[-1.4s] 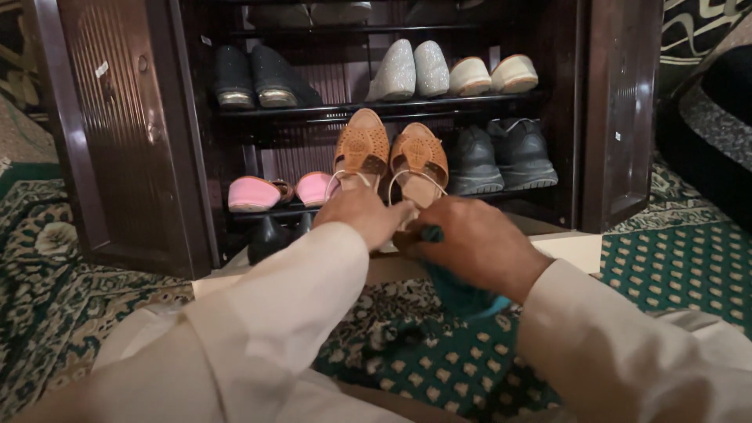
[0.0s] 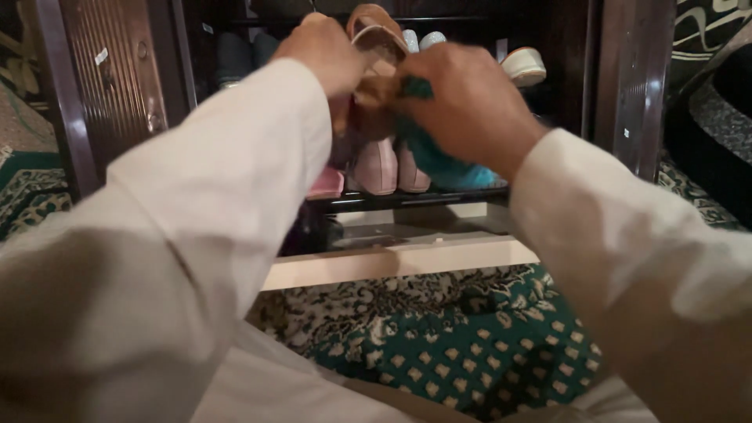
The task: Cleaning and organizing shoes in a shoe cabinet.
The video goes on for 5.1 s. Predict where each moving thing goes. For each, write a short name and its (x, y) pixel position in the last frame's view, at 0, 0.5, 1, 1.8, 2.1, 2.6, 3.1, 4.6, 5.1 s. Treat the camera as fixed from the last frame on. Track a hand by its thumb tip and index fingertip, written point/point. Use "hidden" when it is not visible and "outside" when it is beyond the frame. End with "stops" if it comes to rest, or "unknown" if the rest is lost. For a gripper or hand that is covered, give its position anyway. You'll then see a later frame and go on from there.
tan cutout sandal: (334, 88) hidden hidden (318, 85) (314, 83) (317, 76) (311, 85) (328, 89) (329, 56)
tan cutout sandal: (376, 59) (373, 56) (373, 59) (345, 48) (340, 26) (343, 35) (353, 6) (359, 55) (360, 63)
teal cloth: (441, 153) (425, 121) (434, 114) (421, 118) (415, 99) (421, 104) (413, 63) (429, 102) (419, 128)
right hand: (399, 107)/(396, 88) (395, 59)/(396, 45) (395, 39)/(395, 33) (348, 92)/(355, 12) (354, 60)/outside (354, 85)/outside (342, 16)/outside (376, 80)/(356, 40) (373, 89)/(377, 42)

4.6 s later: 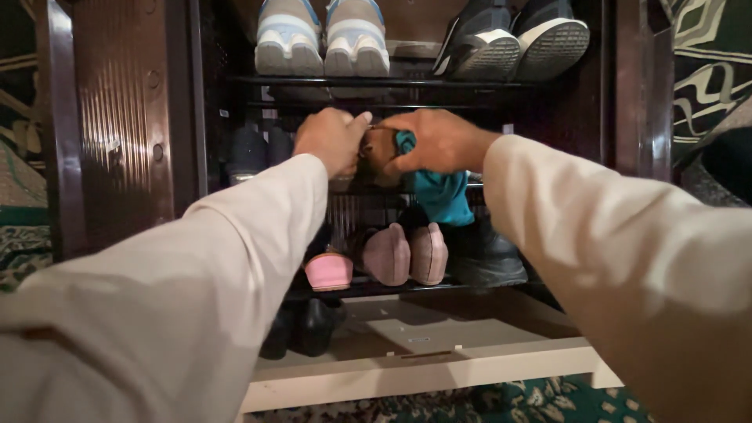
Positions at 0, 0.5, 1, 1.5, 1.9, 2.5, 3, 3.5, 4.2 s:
tan cutout sandal: (345, 174) (349, 147) (348, 145) (344, 143) (343, 145) (352, 155) (350, 157) (354, 169) (359, 171)
teal cloth: (442, 194) (431, 215) (427, 218) (426, 225) (425, 229) (423, 238) (421, 225) (435, 205) (444, 189)
left hand: (368, 118)/(352, 143) (359, 163)/(326, 128) (360, 165)/(330, 139) (361, 178)/(329, 136) (357, 185)/(329, 138) (357, 157)/(333, 139) (350, 152)/(332, 131) (355, 154)/(329, 127) (363, 161)/(343, 133)
right hand: (394, 174)/(376, 137) (390, 180)/(394, 139) (393, 176)/(398, 129) (394, 194)/(390, 142) (390, 201)/(392, 149) (382, 202)/(383, 151) (385, 189)/(388, 129) (411, 147)/(423, 127) (423, 141)/(441, 132)

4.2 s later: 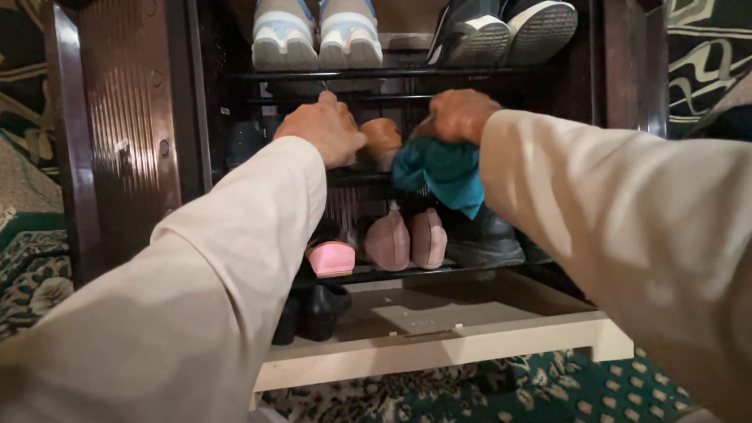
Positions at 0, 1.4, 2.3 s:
tan cutout sandal: (354, 157) hidden (344, 140)
teal cloth: (441, 174) (415, 201) (419, 200)
left hand: (357, 147)/(336, 120) (372, 156)/(357, 135) (362, 102)/(343, 84)
right hand: (417, 126)/(435, 117) (385, 156)/(395, 126) (391, 163)/(392, 124)

